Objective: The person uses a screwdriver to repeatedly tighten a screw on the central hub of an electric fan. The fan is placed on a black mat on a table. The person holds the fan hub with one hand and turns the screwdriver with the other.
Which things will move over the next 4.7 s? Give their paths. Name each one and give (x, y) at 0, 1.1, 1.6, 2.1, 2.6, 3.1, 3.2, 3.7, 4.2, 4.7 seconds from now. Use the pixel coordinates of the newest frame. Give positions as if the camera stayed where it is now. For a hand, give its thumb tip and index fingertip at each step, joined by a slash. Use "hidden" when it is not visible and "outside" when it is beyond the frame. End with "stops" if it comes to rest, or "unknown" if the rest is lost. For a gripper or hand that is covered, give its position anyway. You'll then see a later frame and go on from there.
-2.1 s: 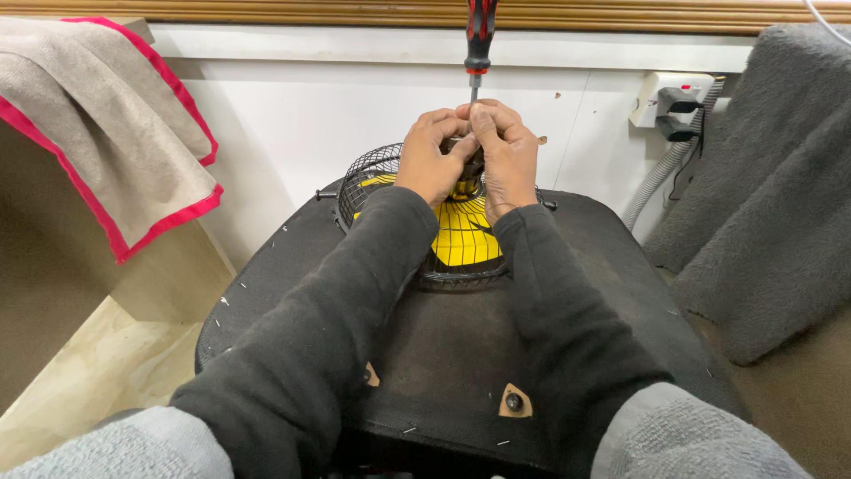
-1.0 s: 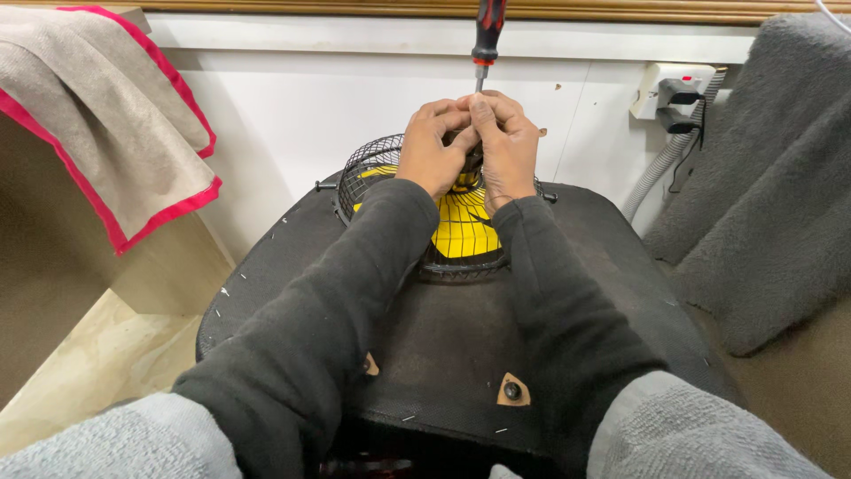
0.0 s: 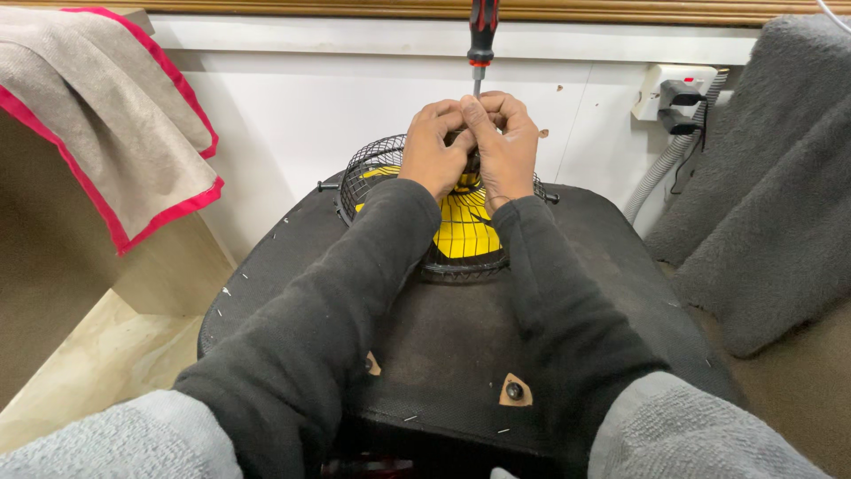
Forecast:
red and black screwdriver: (479, 63) (480, 61) (478, 61) (509, 67) (548, 76) (568, 109) (557, 118) (556, 119) (540, 129) (525, 125)
left hand: (475, 132)/(478, 120) (484, 133)/(478, 118) (483, 138)/(477, 121) (484, 137)/(482, 124) (487, 144)/(484, 125) (414, 95)/(419, 94) (412, 95)/(417, 97) (385, 84)/(399, 93) (558, 190)/(556, 169) (528, 202)/(517, 197)
right hand: (468, 102)/(472, 104) (480, 103)/(469, 104) (476, 103)/(471, 100) (489, 94)/(472, 104) (525, 92)/(504, 114) (556, 132)/(540, 143) (550, 136)/(536, 141) (563, 137)/(550, 142) (543, 148)/(548, 171) (536, 143)/(533, 159)

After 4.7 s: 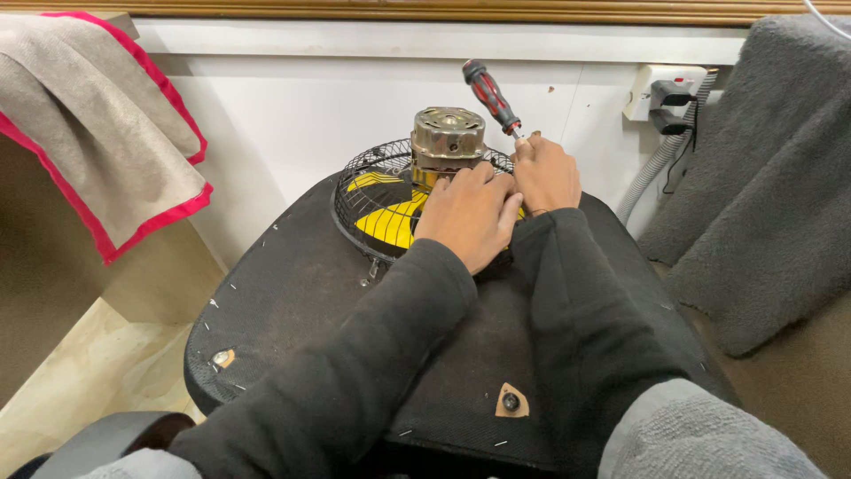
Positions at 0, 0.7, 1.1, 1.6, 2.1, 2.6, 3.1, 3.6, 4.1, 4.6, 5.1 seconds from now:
red and black screwdriver: (511, 125) (552, 92) (524, 67) (520, 67) (479, 65) (481, 65) (471, 66) (467, 66) (464, 64) (471, 64) (471, 65)
left hand: (515, 201)/(505, 196) (472, 140)/(466, 156) (376, 89)/(388, 97) (455, 125)/(464, 128) (460, 134)/(454, 127) (460, 131)/(461, 123) (463, 136)/(468, 124) (464, 137)/(465, 125) stops
right hand: (522, 143)/(520, 159) (555, 106)/(536, 129) (514, 87)/(499, 108) (499, 84)/(484, 102) (466, 89)/(455, 105) (470, 96)/(451, 99) (466, 101)/(447, 104) (464, 104)/(453, 109) (466, 103)/(453, 112) (463, 104)/(459, 109) (462, 103)/(462, 114)

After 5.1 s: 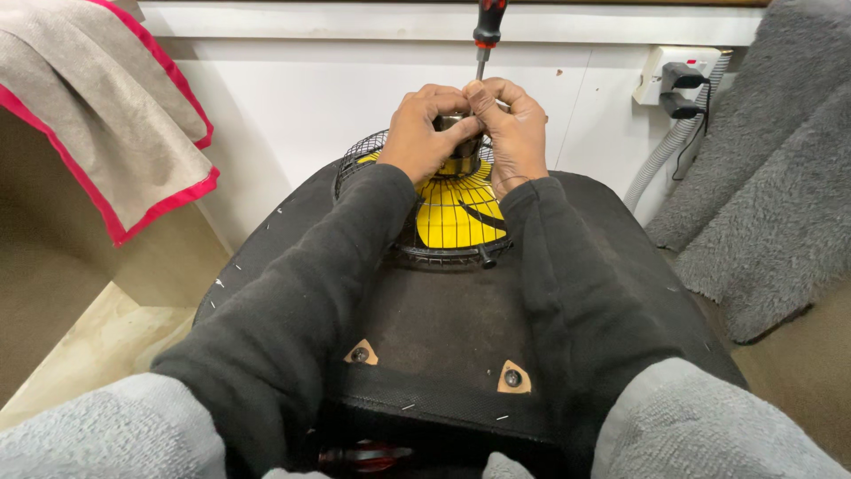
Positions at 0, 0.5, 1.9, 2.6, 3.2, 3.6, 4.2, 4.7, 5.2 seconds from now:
right hand: (473, 85)/(473, 97) (472, 84)/(474, 98) (472, 85)/(477, 98) (480, 81)/(464, 90) (477, 82)/(469, 91) (474, 85)/(466, 88) stops

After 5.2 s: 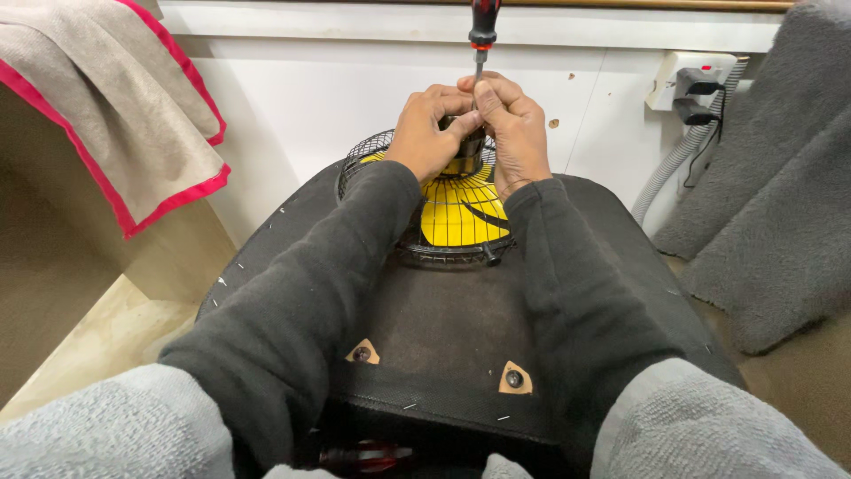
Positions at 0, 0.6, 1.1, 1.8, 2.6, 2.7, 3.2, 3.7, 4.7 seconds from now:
red and black screwdriver: (481, 47) (487, 47) (488, 47) (492, 47) (505, 49) (501, 46) (495, 47) (502, 45) (490, 44)

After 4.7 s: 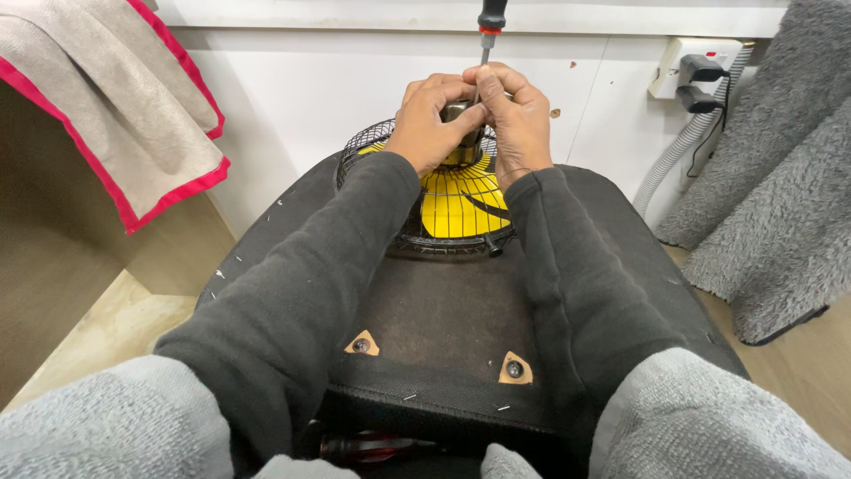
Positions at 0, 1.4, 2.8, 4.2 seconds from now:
red and black screwdriver: (489, 32) (504, 36) (496, 36) (569, 192)
right hand: (482, 74)/(473, 78) (480, 77)/(489, 87) (483, 73)/(482, 84) (555, 208)/(549, 216)

